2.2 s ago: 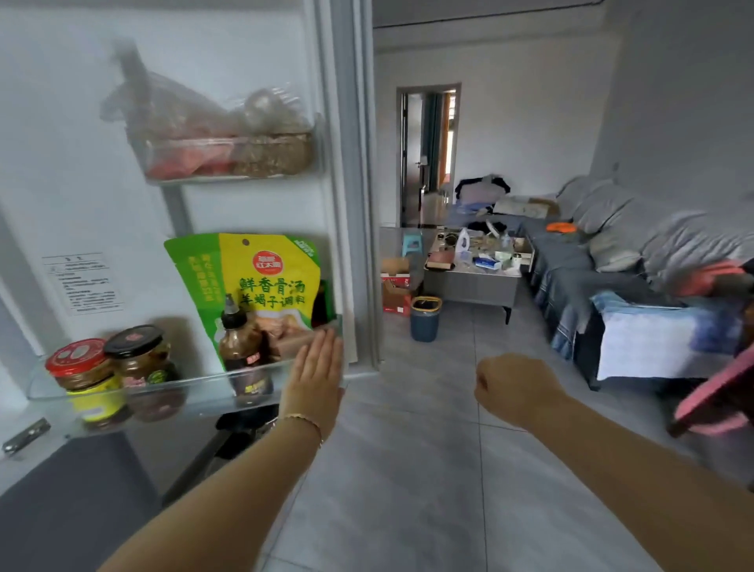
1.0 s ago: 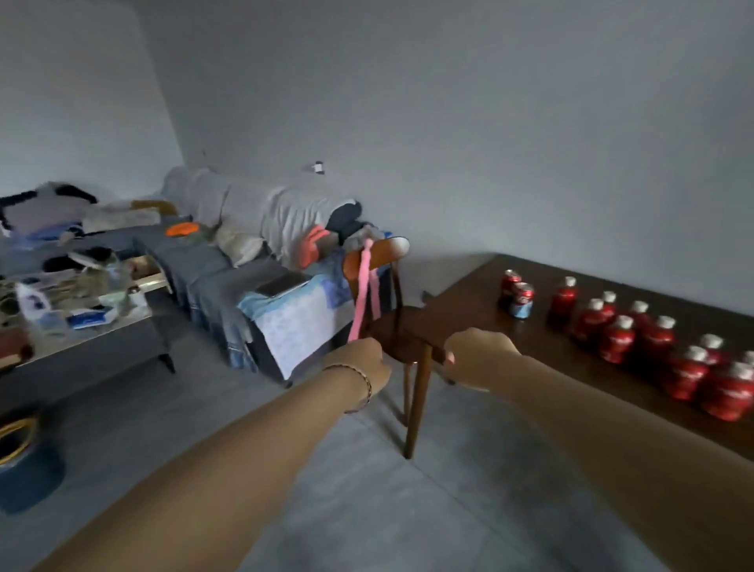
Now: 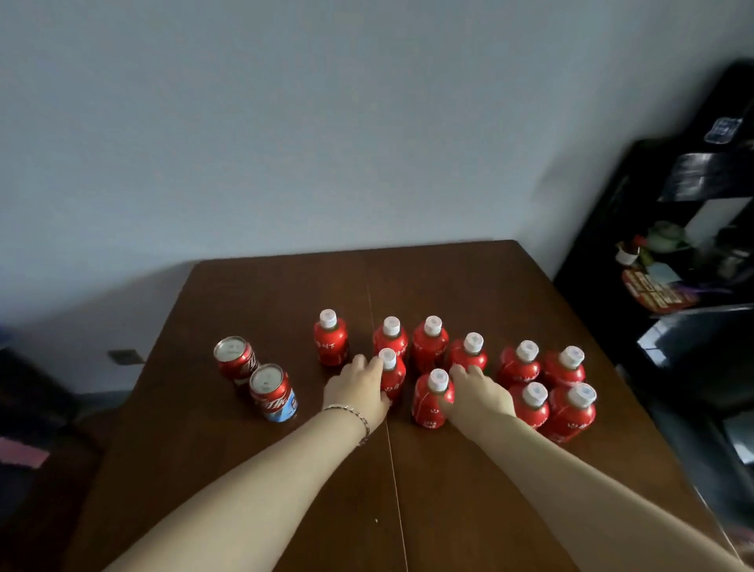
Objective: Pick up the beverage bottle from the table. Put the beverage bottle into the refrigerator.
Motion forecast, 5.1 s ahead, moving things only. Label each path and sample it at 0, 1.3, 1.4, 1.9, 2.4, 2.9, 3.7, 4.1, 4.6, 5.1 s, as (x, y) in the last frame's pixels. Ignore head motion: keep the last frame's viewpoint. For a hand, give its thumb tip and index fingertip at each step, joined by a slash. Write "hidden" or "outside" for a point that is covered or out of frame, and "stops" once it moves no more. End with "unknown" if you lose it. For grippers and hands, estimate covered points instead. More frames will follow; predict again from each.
red juice bottle: (391, 373) (389, 371) (396, 375) (401, 479) hidden hidden hidden hidden hidden hidden
red juice bottle: (391, 337) (371, 321) (368, 328) (334, 434) hidden hidden hidden hidden hidden hidden
red juice bottle: (432, 400) (439, 389) (438, 393) (437, 445) outside hidden hidden hidden hidden hidden
red juice bottle: (430, 343) (424, 334) (423, 338) (381, 394) hidden hidden hidden hidden hidden hidden
left hand: (387, 387)/(382, 359) (404, 347)/(384, 347) (409, 354)/(390, 351) (394, 430)/(357, 445) unknown
right hand: (436, 389)/(449, 371) (415, 346)/(429, 342) (414, 349)/(425, 344) (389, 430)/(383, 416) unknown

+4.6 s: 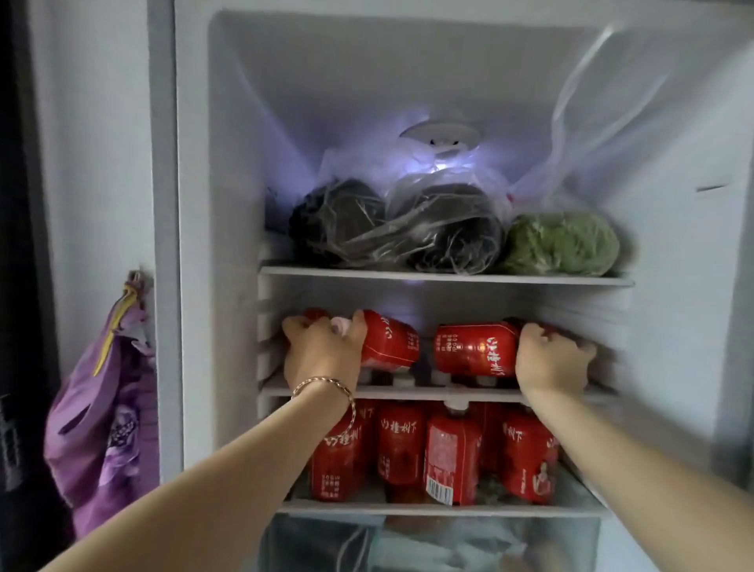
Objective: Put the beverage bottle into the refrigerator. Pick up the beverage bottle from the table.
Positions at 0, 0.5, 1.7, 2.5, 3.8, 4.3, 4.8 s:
red juice bottle: (384, 341) (402, 323) hidden hidden hidden hidden hidden
red juice bottle: (313, 320) (333, 320) hidden hidden hidden hidden hidden
red juice bottle: (476, 349) (438, 329) hidden hidden hidden hidden hidden
red juice bottle: (518, 328) (479, 320) hidden hidden hidden hidden hidden
left hand: (362, 309)/(346, 336) (389, 323)/(369, 311) unknown
right hand: (543, 325)/(543, 336) (432, 326)/(469, 301) unknown

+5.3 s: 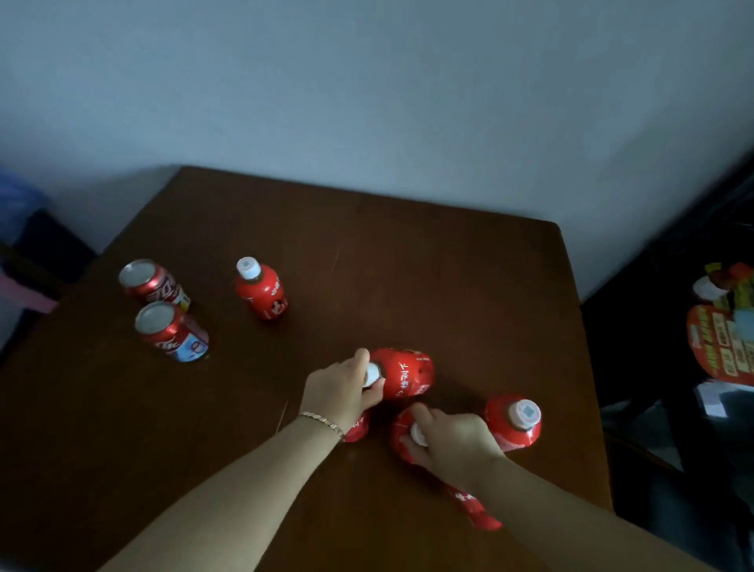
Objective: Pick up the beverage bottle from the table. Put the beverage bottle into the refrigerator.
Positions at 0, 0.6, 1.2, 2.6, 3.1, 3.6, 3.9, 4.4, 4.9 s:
red juice bottle: (355, 427) outside hidden hidden hidden hidden hidden hidden hidden
red juice bottle: (401, 373) outside hidden hidden hidden hidden hidden hidden hidden
red juice bottle: (409, 434) outside hidden hidden hidden hidden hidden hidden hidden
red juice bottle: (476, 507) outside hidden hidden hidden hidden hidden hidden hidden
left hand: (384, 379)/(366, 362) outside unknown
right hand: (395, 425)/(406, 406) outside unknown

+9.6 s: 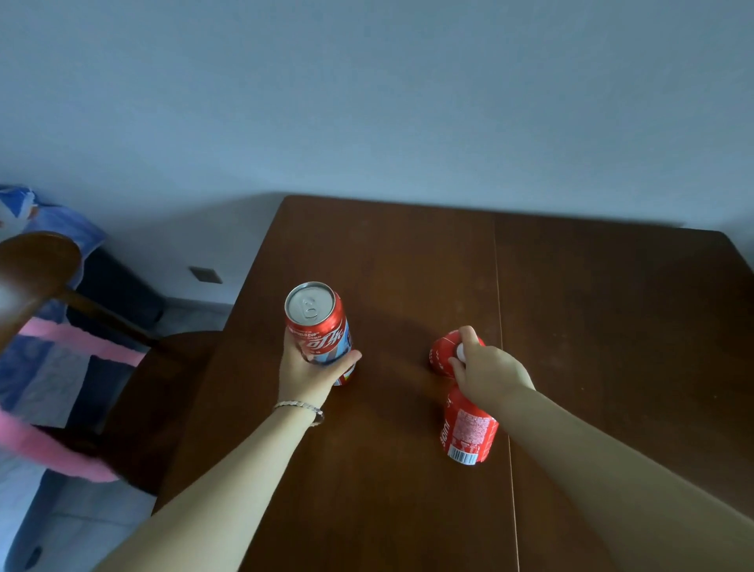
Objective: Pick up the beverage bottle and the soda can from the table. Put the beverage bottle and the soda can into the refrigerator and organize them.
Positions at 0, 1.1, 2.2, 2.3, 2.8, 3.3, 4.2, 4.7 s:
red juice bottle: (469, 427) (504, 467) hidden hidden hidden hidden hidden hidden
red juice bottle: (448, 353) (467, 385) hidden hidden hidden hidden hidden hidden
red and blue cola can: (318, 324) (343, 348) hidden hidden hidden hidden hidden hidden
red and yellow cola can: (341, 372) (386, 460) hidden hidden hidden hidden hidden hidden
left hand: (356, 354)/(315, 313) (385, 371)/(356, 379) unknown
right hand: (452, 351)/(461, 323) (474, 391)/(473, 361) unknown

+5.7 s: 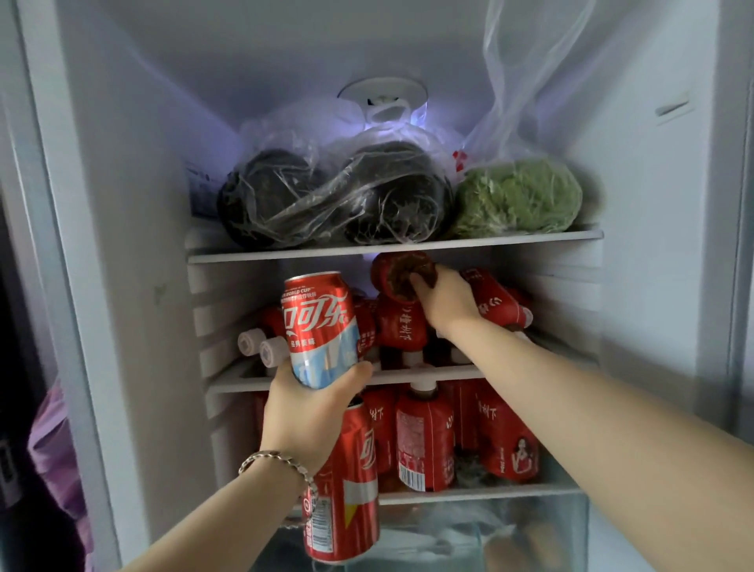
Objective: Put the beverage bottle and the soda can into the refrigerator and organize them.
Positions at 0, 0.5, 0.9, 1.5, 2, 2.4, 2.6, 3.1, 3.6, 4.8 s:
red juice bottle: (289, 348) (289, 348) (289, 348) (289, 348) (289, 348) (289, 348) (289, 348) (302, 345) (299, 339) (333, 339)
red juice bottle: (495, 301) (470, 311) (524, 324) stops
red and blue cola can: (320, 329) (355, 330) (405, 305) (482, 314) (474, 309) (463, 311) stops
red and yellow cola can: (342, 486) (372, 491) (377, 482) (394, 358) (427, 319) (405, 323) (405, 322) (394, 322) stops
left hand: (375, 363)/(341, 354) (407, 366)/(372, 354) (454, 366)/(415, 335) (355, 258)/(345, 247) (419, 254)/(396, 261) (406, 299)/(376, 285) (411, 321)/(382, 321) (242, 350)/(249, 328) (257, 337)/(247, 316) (289, 307)/(223, 244)
right hand: (412, 270)/(420, 273) (460, 323)/(487, 290) (373, 315)/(396, 300) (449, 305)/(504, 285) (430, 323)/(501, 261) (426, 333)/(501, 267) (421, 334)/(493, 272) (324, 362)/(307, 296) (284, 369)/(301, 302) (309, 285)/(341, 293)

